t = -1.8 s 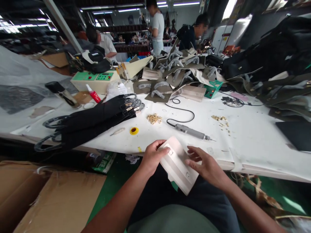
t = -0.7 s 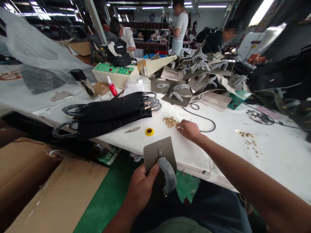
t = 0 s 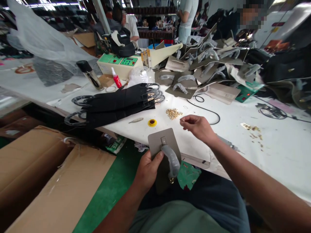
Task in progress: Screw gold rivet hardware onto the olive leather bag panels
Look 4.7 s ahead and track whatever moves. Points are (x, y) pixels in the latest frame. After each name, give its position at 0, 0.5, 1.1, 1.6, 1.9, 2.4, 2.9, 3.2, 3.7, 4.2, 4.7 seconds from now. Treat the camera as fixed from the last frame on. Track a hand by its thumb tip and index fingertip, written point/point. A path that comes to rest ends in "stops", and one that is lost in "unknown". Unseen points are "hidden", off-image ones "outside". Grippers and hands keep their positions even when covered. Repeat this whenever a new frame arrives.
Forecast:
olive leather panel with wrapped handle: (165, 159) (185, 154) (193, 157) (205, 162) (208, 178) (204, 178) (202, 177) (199, 178) (198, 176) (199, 175) (200, 174)
gold rivet fitting: (181, 121) (193, 150) (198, 153) hidden hidden hidden hidden hidden hidden hidden hidden
left hand: (164, 152)/(165, 148) (186, 163)/(187, 156) (195, 170)/(197, 160) (208, 182)/(202, 149) (201, 151)/(194, 136) (204, 152)/(199, 140) (200, 151)/(200, 141) (200, 150)/(202, 142) (200, 150)/(201, 144) stops
right hand: (180, 124)/(180, 124) (195, 154)/(194, 154) (200, 157)/(198, 158) (210, 157)/(203, 156) (214, 151)/(207, 152) (210, 153)/(212, 157) (206, 151)/(209, 154) (205, 150)/(205, 151) (204, 149)/(203, 149) (277, 155)/(273, 153) (274, 153)/(270, 153)

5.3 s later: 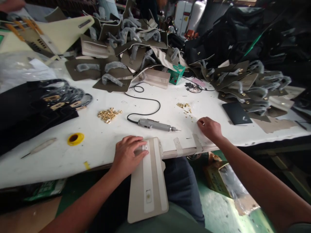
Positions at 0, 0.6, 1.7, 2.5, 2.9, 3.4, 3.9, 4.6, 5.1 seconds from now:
olive leather panel with wrapped handle: (147, 179) (150, 181) (150, 182) (149, 180) (149, 181) (149, 182) (149, 181) (149, 182) (150, 188)
grey corded electric screwdriver: (156, 126) (156, 126) (156, 126) (161, 119) (157, 125) (154, 126) (148, 126) (153, 129) (151, 132)
tiny screw: (198, 122) (145, 149) (145, 147) (147, 150) (141, 151) (141, 152) (141, 151) (141, 152) hidden
right hand: (201, 122)/(199, 124) (148, 149)/(148, 152) (147, 145)/(151, 147) (150, 121)/(153, 121) (136, 134)/(147, 137) (134, 136)/(143, 141) (130, 140)/(141, 141) (135, 140)/(146, 141) (135, 142)/(145, 143)

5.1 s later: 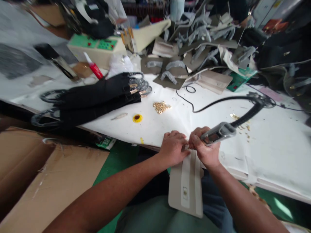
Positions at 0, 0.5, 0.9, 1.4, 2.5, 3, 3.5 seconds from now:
olive leather panel with wrapped handle: (186, 181) (187, 164) (185, 171) (188, 176) (190, 170) (191, 182) (192, 180)
grey corded electric screwdriver: (215, 135) (207, 123) (198, 124) (203, 125) stops
left hand: (190, 152)/(190, 146) (190, 157)/(187, 145) (187, 155)/(181, 139) (187, 153)/(185, 150) (188, 160)/(192, 166) (190, 160)/(189, 172) (186, 157)/(192, 161)
right hand: (191, 137)/(198, 142) (189, 130)/(194, 131) (205, 129)/(206, 123) (201, 156)/(204, 148) (197, 169)/(196, 164) (197, 171)/(194, 167) (197, 175)/(196, 169)

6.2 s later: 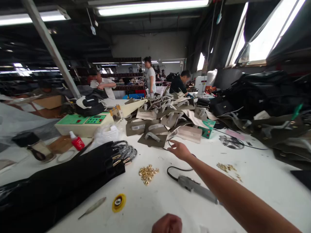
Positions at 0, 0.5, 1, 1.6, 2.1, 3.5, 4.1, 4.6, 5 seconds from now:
olive leather panel with wrapped handle: (154, 138) (160, 135) (177, 222) outside outside outside outside outside outside
gold rivet fitting: hidden hidden hidden hidden hidden (181, 228) outside outside outside
right hand: (171, 149)/(171, 142) (170, 135)/(169, 131) outside outside outside outside outside outside outside

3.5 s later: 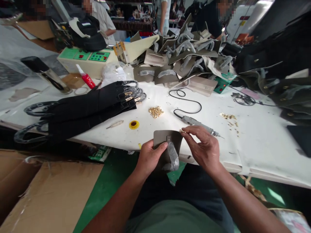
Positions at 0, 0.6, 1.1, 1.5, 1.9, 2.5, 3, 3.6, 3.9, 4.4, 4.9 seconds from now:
olive leather panel with wrapped handle: (167, 152) (187, 162) (192, 160) (191, 161) (202, 170) (190, 171) (186, 167) (180, 167) (180, 167) (180, 157) (181, 156)
gold rivet fitting: (181, 131) (195, 155) (195, 155) (194, 153) hidden hidden hidden hidden hidden hidden hidden
left hand: (167, 143)/(165, 145) (186, 160)/(183, 160) (190, 165)/(187, 167) (191, 172)/(193, 158) (199, 186)/(196, 155) (186, 147)/(177, 133) (181, 145)/(177, 134) (181, 143)/(183, 139) (182, 143)/(182, 140) stops
right hand: (183, 135)/(181, 134) (199, 159)/(197, 158) (198, 160)/(195, 159) (197, 159)/(194, 158) (200, 165)/(195, 160) (191, 146)/(188, 149) (186, 145)/(188, 146) (185, 143)/(186, 145) (190, 141)/(190, 138) (254, 127)/(252, 125) (255, 123)/(251, 124)

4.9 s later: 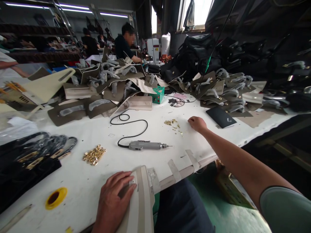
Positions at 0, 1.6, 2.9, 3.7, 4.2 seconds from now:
olive leather panel with wrapped handle: (136, 206) (139, 219) (143, 232) (143, 220) (143, 224)
grey corded electric screwdriver: (147, 146) (147, 146) (147, 146) (143, 152) (142, 155)
tiny screw: hidden hidden (134, 184) (138, 182) (140, 181)
left hand: (133, 184)/(133, 179) (135, 191)/(135, 183) (136, 188)/(135, 181) stops

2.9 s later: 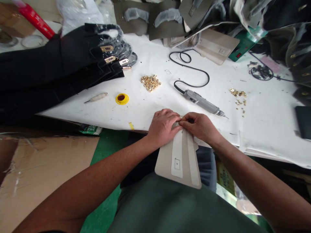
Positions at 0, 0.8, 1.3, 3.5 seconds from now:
tiny screw: (179, 122) (183, 123) (185, 123) (176, 120)
right hand: (181, 122)/(182, 124) (202, 107)/(203, 102) (189, 124)/(185, 124) (182, 124)/(180, 124)

